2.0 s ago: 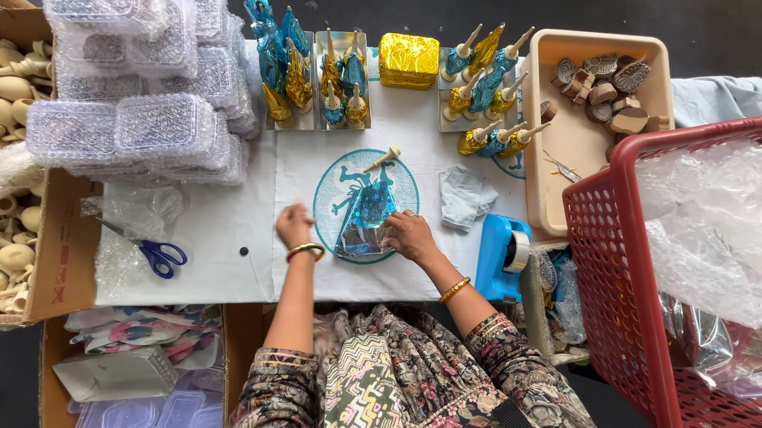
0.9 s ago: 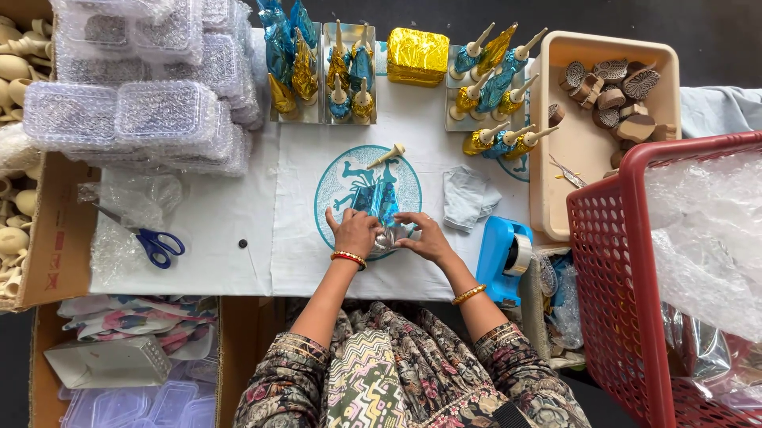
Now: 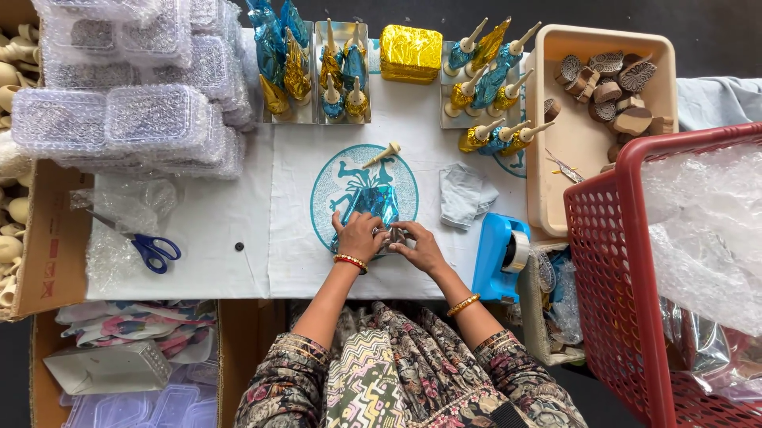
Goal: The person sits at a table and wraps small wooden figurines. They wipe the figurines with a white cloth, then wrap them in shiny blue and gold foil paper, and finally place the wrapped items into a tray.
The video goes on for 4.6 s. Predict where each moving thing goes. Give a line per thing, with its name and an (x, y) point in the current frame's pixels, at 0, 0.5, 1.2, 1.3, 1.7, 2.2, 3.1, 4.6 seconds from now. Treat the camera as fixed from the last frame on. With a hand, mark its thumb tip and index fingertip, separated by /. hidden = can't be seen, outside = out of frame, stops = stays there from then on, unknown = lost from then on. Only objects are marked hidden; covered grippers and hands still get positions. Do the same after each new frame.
blue and silver foil wrapper around a figurine: (377, 212) (382, 214) (374, 220) (370, 220) (367, 224) (366, 225) (374, 228) (358, 235)
left hand: (386, 234)/(380, 231) (386, 225)/(380, 221) (377, 248)/(381, 234) (377, 247)/(379, 233) (381, 253)/(379, 233) (380, 247)/(375, 238) (372, 243)/(386, 208) (346, 241)/(334, 243)
right hand: (391, 247)/(392, 224) (388, 248)/(393, 218) (378, 210)/(388, 182) (376, 209)/(384, 183) (377, 219)/(374, 210) (378, 227)/(375, 220) (383, 238)/(380, 239) (386, 236)/(381, 234)

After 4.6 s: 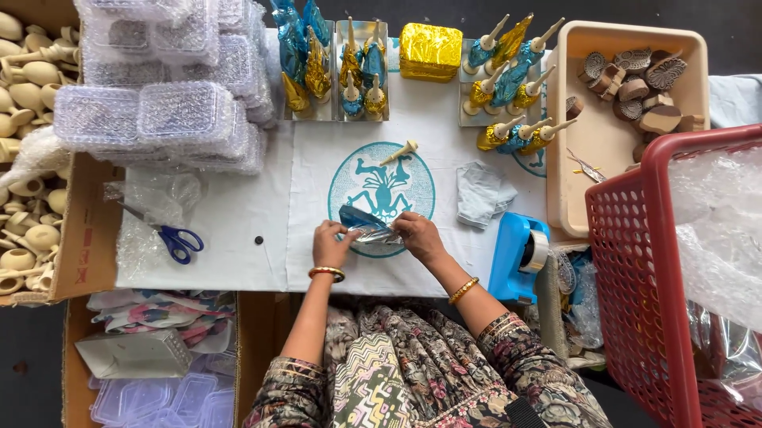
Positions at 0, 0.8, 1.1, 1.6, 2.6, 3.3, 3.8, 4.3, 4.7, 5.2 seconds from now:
blue and silver foil wrapper around a figurine: (371, 228) (395, 230) (399, 231) (394, 233) (396, 231) (393, 226) (389, 228) (390, 222) (393, 222) (407, 239)
left hand: (359, 234)/(348, 236) (389, 229)/(395, 225) (388, 234)/(395, 233) (381, 232)/(392, 222) (388, 229)/(390, 231) (385, 223)/(392, 220) (386, 220)/(390, 216) (388, 221)/(388, 215) (373, 228)/(379, 220) (405, 236)/(394, 233)
right hand: (399, 230)/(394, 228) (418, 225)/(416, 221) (422, 234)/(420, 218) (401, 235)/(400, 228) (399, 235)/(402, 234) (401, 229)/(399, 225) (389, 236)/(394, 217) (390, 228)/(393, 213) (402, 234)/(410, 217) (404, 251)/(417, 233)

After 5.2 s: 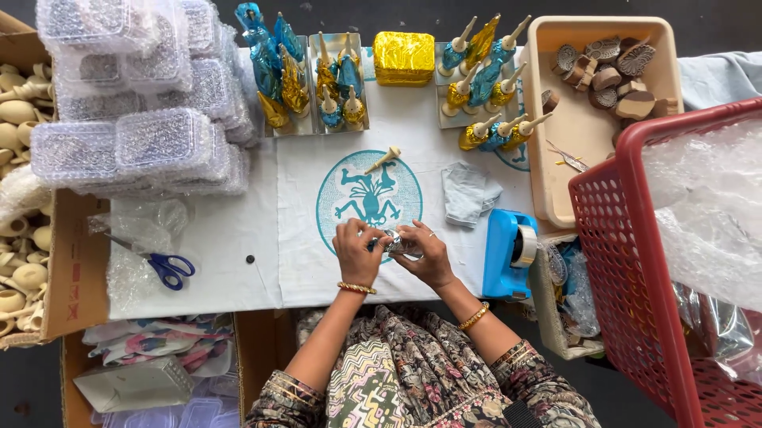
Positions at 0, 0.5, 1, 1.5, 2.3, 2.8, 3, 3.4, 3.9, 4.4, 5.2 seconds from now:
blue and silver foil wrapper around a figurine: (394, 241) (410, 250) (407, 239) (421, 246) (432, 253) (436, 255) (430, 260) (433, 258) (433, 256) (435, 255) (425, 257)
left hand: (391, 239)/(380, 237) (387, 252)/(395, 240) (387, 256)/(368, 233) (434, 283)/(420, 257) (430, 271)/(420, 257) (441, 282)/(425, 259) (433, 268)/(424, 248) (426, 266)/(422, 261) (417, 251)/(417, 237) (424, 258)/(433, 237) (419, 258)/(427, 239)
right hand: (392, 254)/(403, 235) (408, 264)/(421, 239) (416, 270)/(431, 246) (418, 270)/(435, 247) (424, 272)/(441, 247) (425, 272)/(444, 248) (421, 271)/(438, 250) (423, 274)/(442, 252) (426, 274)/(444, 249) (428, 272)/(443, 247) (422, 278)/(434, 249)

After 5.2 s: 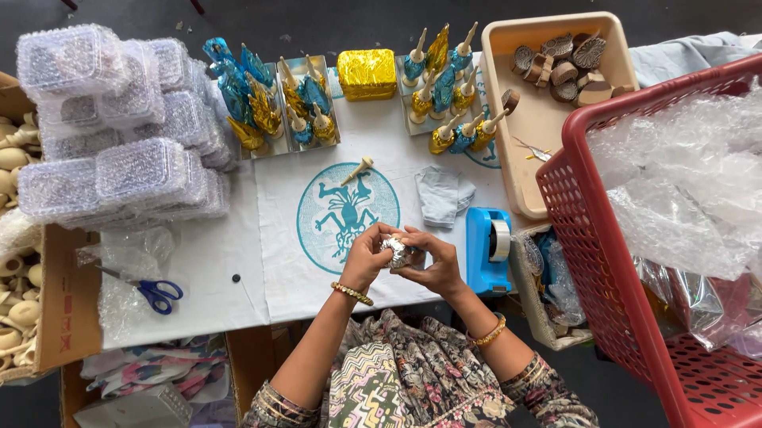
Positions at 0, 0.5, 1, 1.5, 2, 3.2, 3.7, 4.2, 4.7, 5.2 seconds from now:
blue and silver foil wrapper around a figurine: (398, 251) (390, 248) (407, 228) (407, 202) (397, 217) (399, 220) (391, 218) (384, 216) (377, 214) (368, 215)
tapered wooden peg: (358, 170) (358, 170) (366, 157) (386, 180) hidden hidden hidden hidden (383, 212) (374, 208)
left hand: (392, 253)/(399, 235) (374, 245)/(383, 222) (368, 170)/(366, 152) (381, 182)/(389, 176) (382, 202)/(383, 206) (384, 216)/(386, 208) (388, 211)/(389, 210) (395, 209)/(395, 211) (376, 232)/(376, 194) (385, 223)/(376, 199)
right hand: (396, 271)/(404, 242) (388, 263)/(398, 238) (408, 226)/(413, 216) (401, 211)/(411, 196) (388, 228)/(395, 205) (384, 228)/(390, 196) (383, 221)/(386, 203) (385, 219)/(388, 208) (378, 220)/(380, 202) (374, 213)/(376, 206)

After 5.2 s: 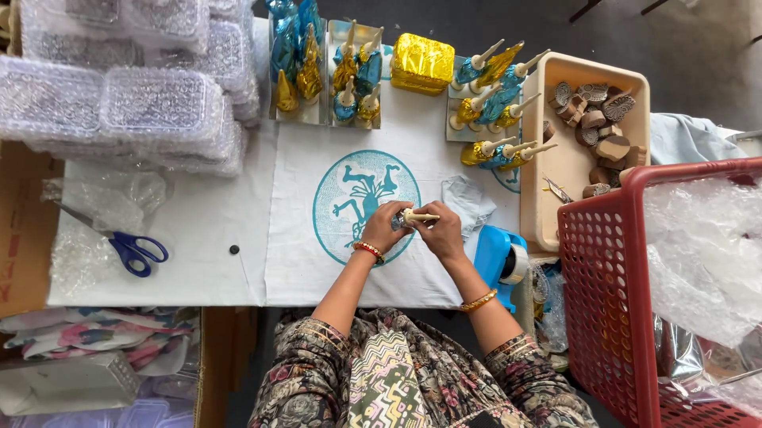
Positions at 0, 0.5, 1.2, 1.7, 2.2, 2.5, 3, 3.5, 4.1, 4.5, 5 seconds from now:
blue and silver foil wrapper around a figurine: (400, 220) (398, 223) (400, 223) (401, 222) (405, 219) (409, 220) (457, 180) (465, 165) (459, 155) stops
tapered wooden peg: (419, 216) (416, 217) (415, 218) (414, 218) (417, 218) (425, 214) (472, 173) (479, 159) (474, 149) stops
left hand: (413, 232)/(411, 205) (413, 231)/(410, 207) (416, 230)/(409, 209) (416, 227)/(412, 207) (414, 234)/(413, 202) (415, 231)/(416, 205) (453, 195)/(457, 166) (461, 175)/(467, 152) (452, 170)/(451, 141) (434, 171)/(443, 150) (429, 171)/(438, 151)
right hand: (410, 220)/(414, 212) (410, 221)/(415, 215) (408, 222)/(411, 215) (405, 221)/(413, 216) (406, 224)/(417, 211) (420, 237)/(443, 206) (455, 194)/(472, 171) (469, 194)/(485, 170) (462, 203)/(476, 182) (449, 209)/(461, 185) (449, 209)/(460, 187)

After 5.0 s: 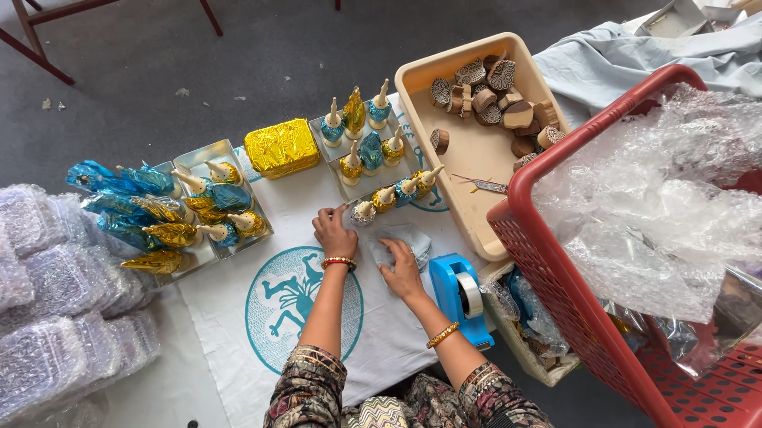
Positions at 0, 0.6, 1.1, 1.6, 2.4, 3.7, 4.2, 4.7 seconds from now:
left hand: (348, 232)/(348, 209) (357, 226)/(352, 219) (350, 227)/(346, 220) (354, 279)/(348, 262) outside unknown
right hand: (379, 266)/(378, 239) (377, 264)/(377, 239) (378, 263)/(378, 238) (383, 281)/(380, 257) (393, 338)/(385, 317) (391, 349)/(381, 330) (458, 308)/(455, 299) (523, 306)/(527, 296)

